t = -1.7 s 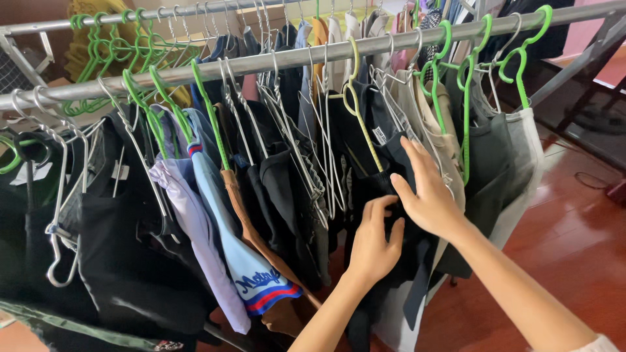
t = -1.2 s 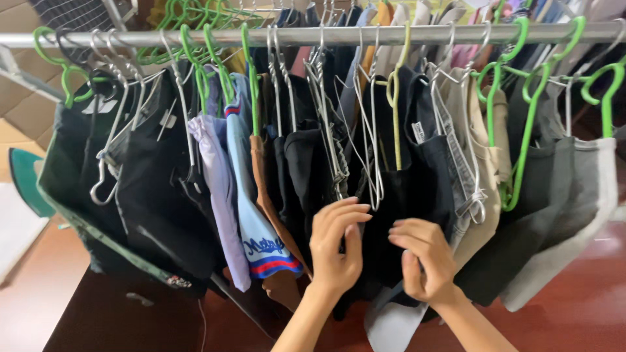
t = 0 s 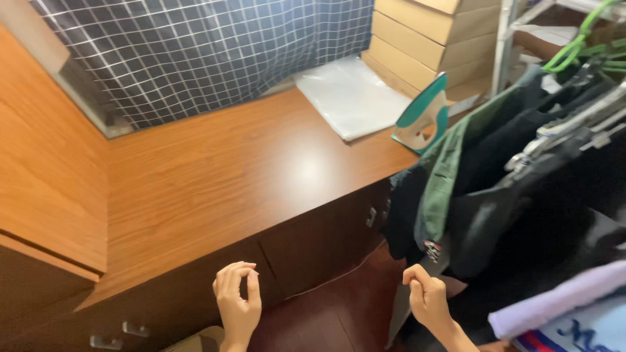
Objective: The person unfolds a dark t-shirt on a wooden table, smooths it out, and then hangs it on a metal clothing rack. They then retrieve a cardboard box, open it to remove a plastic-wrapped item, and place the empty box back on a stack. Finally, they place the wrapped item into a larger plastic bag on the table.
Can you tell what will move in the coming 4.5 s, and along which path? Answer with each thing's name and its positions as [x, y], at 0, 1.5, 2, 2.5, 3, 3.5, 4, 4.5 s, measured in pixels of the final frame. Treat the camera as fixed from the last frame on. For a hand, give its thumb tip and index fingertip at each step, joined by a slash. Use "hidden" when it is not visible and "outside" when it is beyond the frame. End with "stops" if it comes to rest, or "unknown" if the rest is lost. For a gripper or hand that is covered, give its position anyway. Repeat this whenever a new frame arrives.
left hand: [250, 275]/[257, 279] [223, 222]/[202, 214] [237, 236]/[211, 234] [198, 344]/[177, 346] outside outside outside outside
right hand: [416, 281]/[408, 286] [278, 186]/[272, 174] [269, 203]/[252, 195] [212, 283]/[194, 286] [191, 331]/[181, 331] [188, 339]/[187, 329] [171, 350]/[183, 343] outside

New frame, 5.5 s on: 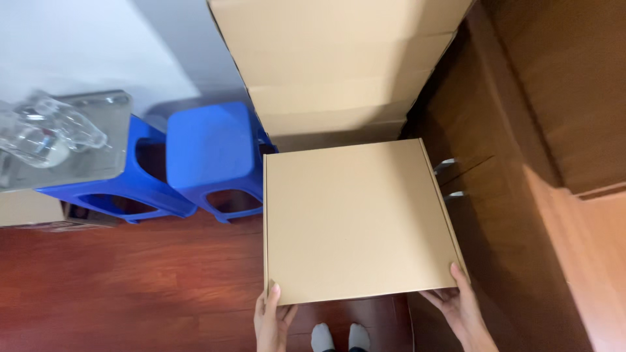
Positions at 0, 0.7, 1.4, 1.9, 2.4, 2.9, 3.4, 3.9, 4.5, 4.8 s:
flat brown cardboard mailer box: [357, 218] [348, 239] [341, 271] outside outside outside outside outside outside outside
left hand: [276, 288]/[274, 285] outside/[192, 331] [100, 319]/[137, 289] outside/[274, 329] outside outside outside outside outside outside
right hand: [452, 266]/[448, 259] outside/[529, 324] outside outside outside outside outside outside outside outside

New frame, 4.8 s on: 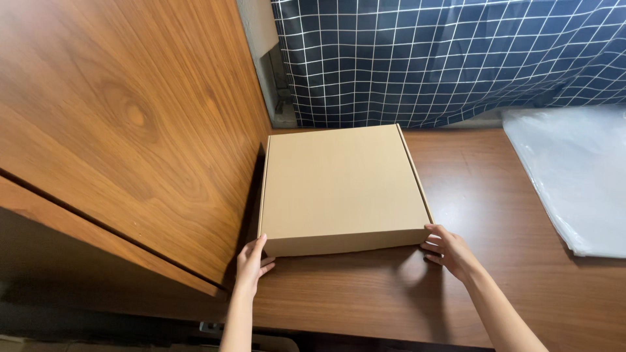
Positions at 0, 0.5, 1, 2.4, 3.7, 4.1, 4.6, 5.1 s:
flat brown cardboard mailer box: [341, 185] [342, 190] [345, 192] [342, 193] [346, 211] [343, 191] [344, 165] [344, 166]
left hand: [263, 236]/[264, 237] [271, 238]/[256, 248] [280, 237]/[256, 251] [261, 239]/[253, 238] [200, 193]/[221, 173] [219, 141]/[211, 114] [258, 94]/[252, 83] [274, 139]/[267, 132]
right hand: [429, 228]/[423, 229] [424, 228]/[428, 231] [428, 225]/[441, 229] [428, 226]/[424, 226] [488, 186]/[467, 179] [486, 117]/[448, 114] [456, 93]/[432, 102] [429, 123]/[415, 132]

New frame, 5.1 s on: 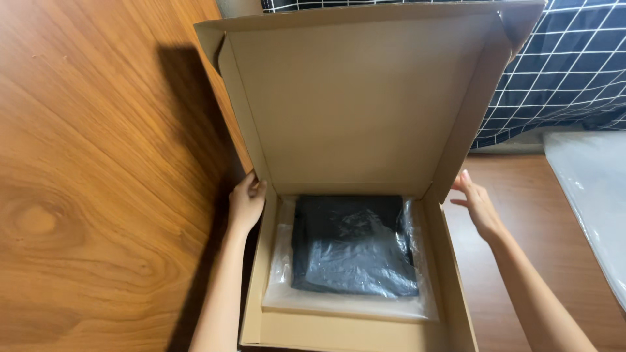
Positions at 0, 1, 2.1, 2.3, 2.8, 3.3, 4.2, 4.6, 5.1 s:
dark folded garment in clear plastic wrap: [350, 250] [350, 250] [343, 243] [344, 242] [343, 242] [344, 247] [497, 294] [562, 270] [533, 247]
left hand: [266, 180]/[259, 169] [262, 191]/[240, 172] [288, 246]/[273, 236] [289, 244]/[276, 233] [275, 238]/[274, 236] [276, 237]/[276, 238] [391, 262]/[387, 270] [476, 247]/[472, 249] [448, 224]/[446, 222]
right hand: [463, 169]/[443, 172] [453, 181]/[459, 162] [403, 235]/[416, 227] [400, 238]/[414, 227] [401, 238]/[417, 216] [407, 238]/[418, 213] outside/[625, 297] outside outside/[623, 237]

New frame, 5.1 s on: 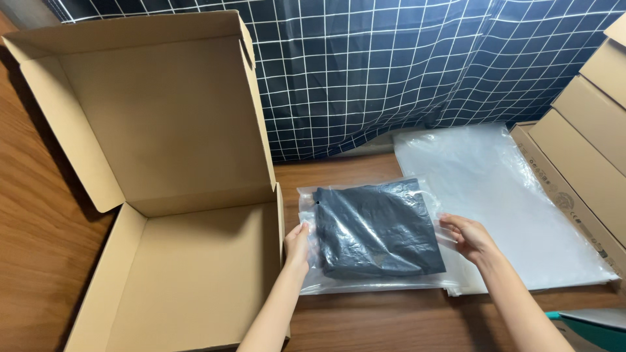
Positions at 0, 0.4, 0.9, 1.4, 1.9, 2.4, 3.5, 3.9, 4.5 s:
flat brown cardboard mailer box: [196, 215] [196, 215] [196, 215] [196, 215] [196, 215] [198, 215] [167, 264] [146, 298] [156, 292]
left hand: [306, 225]/[308, 223] [305, 222]/[304, 222] [313, 221]/[299, 216] [224, 221]/[220, 203] [95, 228]/[81, 212] [105, 206]/[85, 189] outside outside outside
right hand: [440, 218]/[440, 216] [434, 217]/[434, 216] [440, 217]/[444, 210] [392, 208]/[391, 192] [294, 202]/[297, 184] [255, 194]/[271, 171] [261, 235]/[269, 214] [232, 332]/[238, 283] outside/[249, 330]

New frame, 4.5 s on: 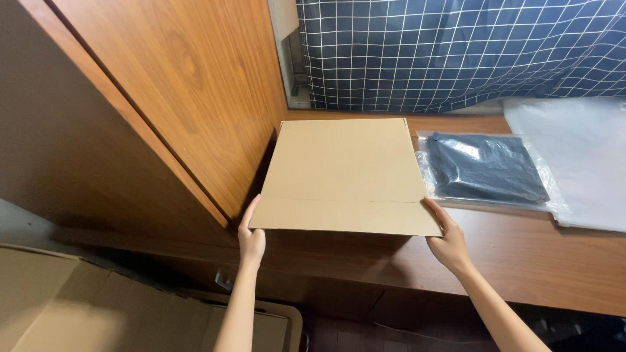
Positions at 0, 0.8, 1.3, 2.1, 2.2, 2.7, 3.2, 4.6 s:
flat brown cardboard mailer box: [342, 171] [344, 174] [351, 169] [357, 171] [356, 170] [358, 169] [356, 169] [360, 196]
left hand: [258, 234]/[259, 194] [264, 238]/[267, 209] [265, 206]/[248, 176] [252, 215]/[248, 178] [252, 208]/[257, 181] [250, 198]/[258, 179] [255, 194]/[249, 172] [279, 219]/[271, 227]
right hand: [431, 233]/[424, 196] [422, 240]/[413, 212] [460, 206]/[463, 174] [506, 191]/[482, 163] [511, 187]/[479, 162] [498, 176]/[476, 164] [481, 189]/[478, 164] [451, 207]/[448, 219]

